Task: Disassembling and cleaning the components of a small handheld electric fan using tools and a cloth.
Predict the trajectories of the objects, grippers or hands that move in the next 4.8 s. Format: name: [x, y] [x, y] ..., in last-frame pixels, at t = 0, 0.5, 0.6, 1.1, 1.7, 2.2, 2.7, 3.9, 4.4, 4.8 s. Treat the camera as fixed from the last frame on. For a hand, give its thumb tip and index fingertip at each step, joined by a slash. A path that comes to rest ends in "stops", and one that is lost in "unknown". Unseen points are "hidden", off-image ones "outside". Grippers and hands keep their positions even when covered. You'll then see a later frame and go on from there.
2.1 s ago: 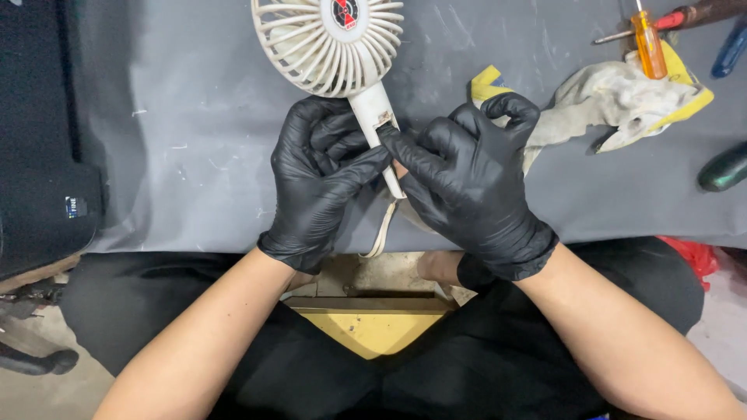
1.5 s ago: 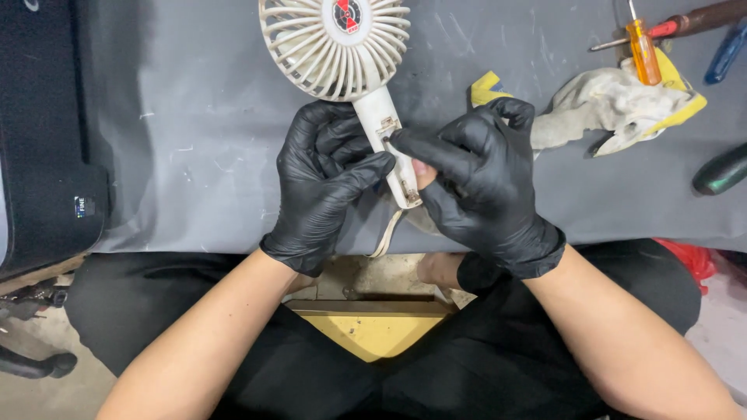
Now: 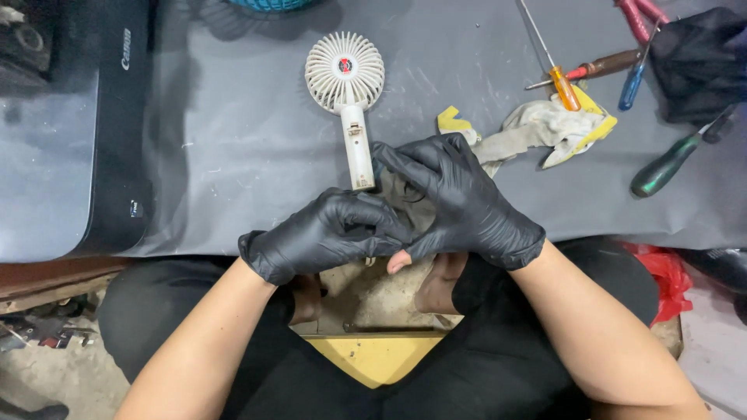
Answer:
left hand: [396, 245]/[412, 232] [391, 211]/[394, 216] [390, 205]/[396, 207] [403, 162]/[396, 149] [400, 151]/[397, 152] [395, 149]/[389, 146] [414, 142]/[415, 124] [384, 121]/[384, 122] [414, 169]/[428, 158] [415, 206]/[425, 208]
right hand: [390, 273]/[385, 148] [392, 219]/[380, 163] [388, 218]/[382, 165] [397, 134]/[407, 92] [396, 136]/[405, 107] [395, 136]/[378, 122] [406, 83]/[381, 90] [383, 134]/[362, 122] [404, 182]/[387, 140] [411, 222]/[393, 177]

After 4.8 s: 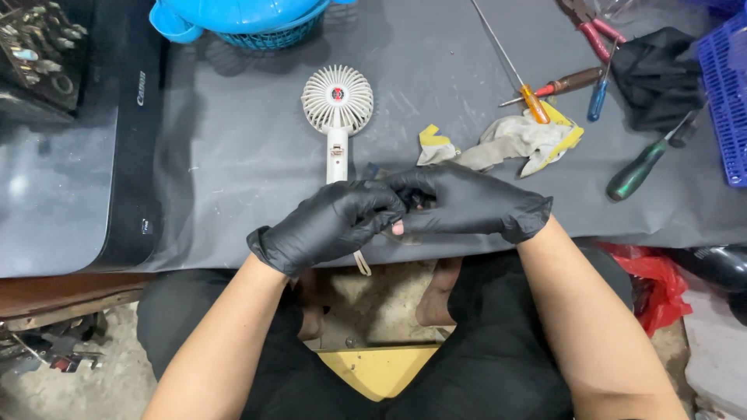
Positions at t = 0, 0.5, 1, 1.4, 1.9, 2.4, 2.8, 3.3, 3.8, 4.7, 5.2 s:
white handheld fan: [337, 120] [337, 120] [337, 120] [337, 120] [335, 123] [333, 121] [334, 115] [334, 103] [337, 98] [358, 99] [376, 108]
long orange-handled screwdriver: [517, 76] [517, 76] [517, 76] [517, 76] [517, 76] [513, 65] [561, 25] [512, 75] [463, 46] [396, 56] [396, 54]
left hand: [394, 216]/[403, 217] [379, 208]/[395, 204] [388, 199]/[391, 201] [380, 188]/[386, 175] [331, 174]/[316, 164] [342, 172]/[322, 132] [338, 169]/[325, 128] [334, 160]/[321, 122] [339, 160]/[324, 121] [361, 173]/[344, 125] [365, 171]/[355, 137]
right hand: [390, 230]/[374, 191] [391, 217]/[375, 180] [405, 203]/[385, 188] [395, 169]/[381, 163] [539, 93]/[541, 85] [540, 92]/[540, 85] [621, 38]/[615, 50] [607, 69]/[583, 62] [491, 84]/[502, 73] [410, 113]/[439, 67] [402, 115]/[432, 71]

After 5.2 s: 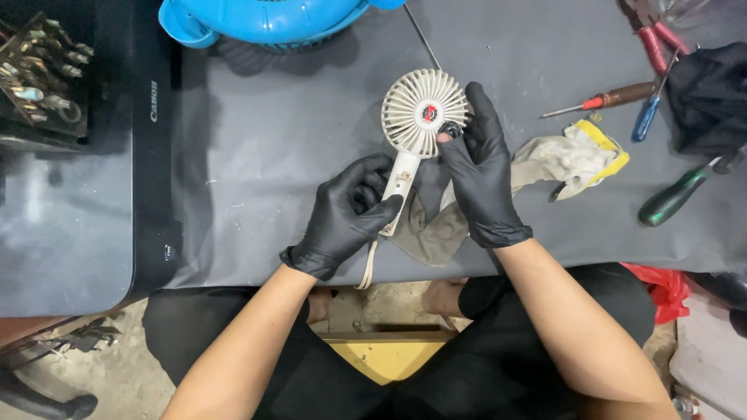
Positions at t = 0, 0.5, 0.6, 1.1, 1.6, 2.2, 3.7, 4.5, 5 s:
white handheld fan: [417, 136] [411, 142] [411, 142] [410, 142] [409, 142] [408, 145] [407, 158] [405, 167] [404, 168]
left hand: [398, 199]/[389, 161] [395, 193]/[397, 182] [395, 192]/[397, 182] [394, 193]/[394, 181] [391, 194]/[394, 182] [389, 196]/[391, 183] [383, 196]/[387, 186] stops
right hand: [440, 137]/[478, 89] [432, 142]/[470, 94] [432, 143]/[470, 95] [432, 143]/[470, 95] [432, 144]/[468, 96] [429, 147]/[466, 97] [428, 141]/[466, 97] [422, 138]/[459, 96] [424, 138]/[459, 95]

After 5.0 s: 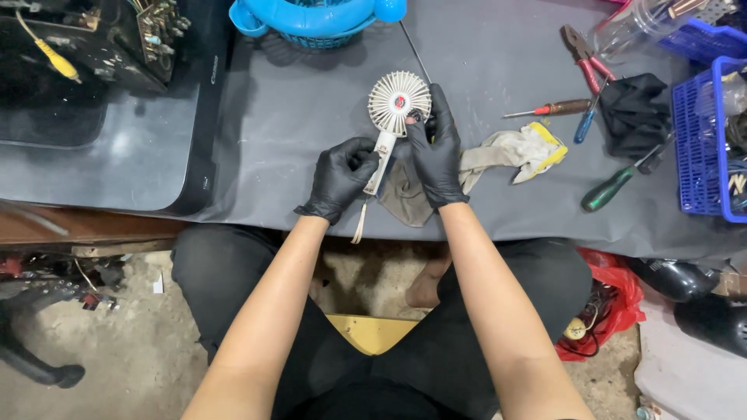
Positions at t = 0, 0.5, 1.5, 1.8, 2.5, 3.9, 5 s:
torn black rubber glove: hidden hidden [446, 192] [438, 180] [433, 162] [228, 231] hidden
black rubber glove: hidden hidden [534, 242] [534, 242] [534, 242] [520, 246] [427, 182]
left hand: [376, 158]/[376, 150] [364, 150]/[363, 138] [443, 222]/[433, 212] [434, 210]/[416, 198] [418, 131]/[419, 125] [239, 227]/[219, 236] [208, 343]/[220, 339]
right hand: [411, 116]/[438, 86] [407, 117]/[434, 90] [423, 161]/[423, 144] [418, 160]/[403, 143] [460, 180]/[442, 155] [533, 242]/[531, 233] [447, 187]/[448, 168]

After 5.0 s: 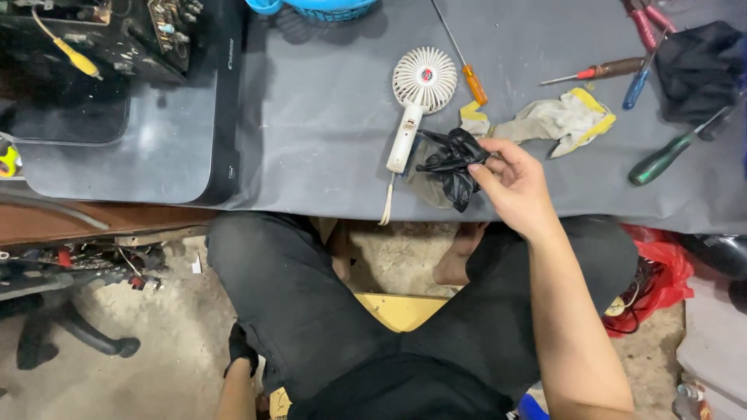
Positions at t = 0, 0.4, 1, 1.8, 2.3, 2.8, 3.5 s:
black rubber glove: [453, 162] [448, 146] [437, 207] [437, 225] [452, 220] [440, 200] [469, 229]
left hand: [244, 322]/[254, 317] [245, 322]/[248, 306] [372, 266]/[349, 236] [418, 215]/[433, 221] [405, 216]/[421, 205] [372, 166]/[364, 140] [474, 238]/[460, 253]
right hand: [475, 166]/[476, 146] [471, 170]/[480, 134] [445, 186]/[448, 165] [484, 228]/[489, 177] [500, 209]/[494, 197] [535, 185]/[523, 173] [510, 203]/[518, 188]

